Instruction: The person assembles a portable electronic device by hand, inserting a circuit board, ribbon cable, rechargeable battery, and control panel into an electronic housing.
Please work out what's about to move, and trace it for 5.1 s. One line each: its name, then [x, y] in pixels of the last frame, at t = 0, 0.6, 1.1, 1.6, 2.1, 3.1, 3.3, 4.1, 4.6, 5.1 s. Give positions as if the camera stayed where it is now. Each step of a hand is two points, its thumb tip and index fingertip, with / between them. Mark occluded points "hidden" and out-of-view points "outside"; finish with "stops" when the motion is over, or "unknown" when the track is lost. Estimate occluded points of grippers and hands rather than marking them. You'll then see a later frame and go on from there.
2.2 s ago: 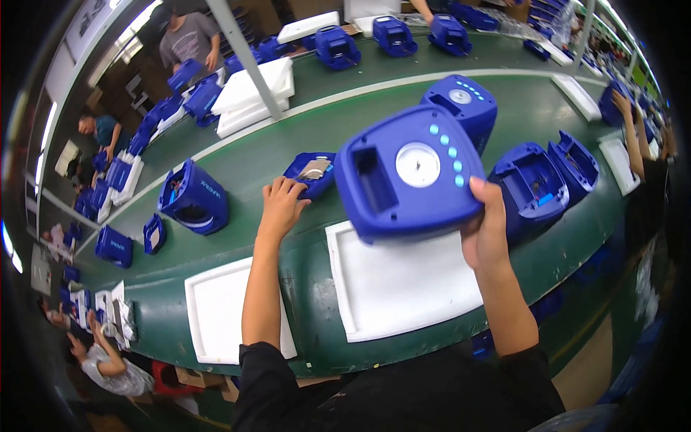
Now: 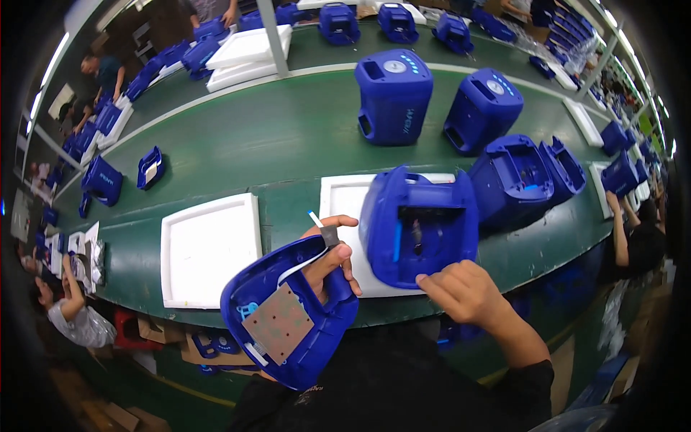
blue control panel lid with ribbon cable: [287, 313] [315, 331] [312, 337] [307, 301] [323, 255] [347, 334] [350, 334] [386, 270] [397, 265] [396, 267]
open blue speaker housing: [419, 229] [424, 242] [417, 247] [409, 204] [398, 191] [397, 210] stops
left hand: [340, 246]/[340, 253] [377, 274]/[344, 267] [378, 281]/[347, 277] [342, 229]/[329, 235] [284, 264]/[282, 244] [332, 334]/[328, 320] [329, 332]/[327, 318] [350, 280]/[345, 233] [355, 278]/[359, 232] [361, 285]/[358, 234]
right hand: [436, 283]/[426, 271] [436, 200]/[424, 204] [422, 221]/[404, 223] [386, 249]/[416, 228] [392, 226]/[407, 198] [355, 309]/[338, 306] [383, 303]/[359, 294] [401, 180]/[398, 176] [392, 207]/[395, 213] [389, 212]/[394, 217]

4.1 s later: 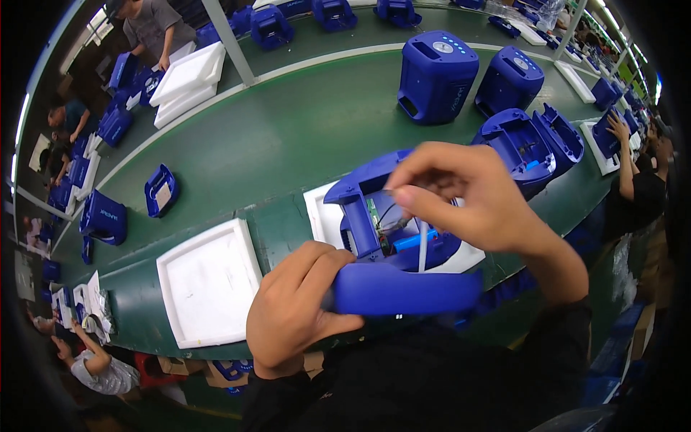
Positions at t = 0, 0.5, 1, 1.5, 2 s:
blue control panel lid with ribbon cable: [402, 289] [410, 277] [409, 279] [412, 277] hidden
left hand: [366, 305]/[350, 261] [369, 298]/[364, 250] [376, 304]/[363, 252] [381, 302]/[363, 252] unknown
right hand: [403, 195]/[399, 189] [393, 213]/[397, 218] [391, 220]/[396, 223] [398, 212]/[401, 219] [395, 215]/[402, 219]

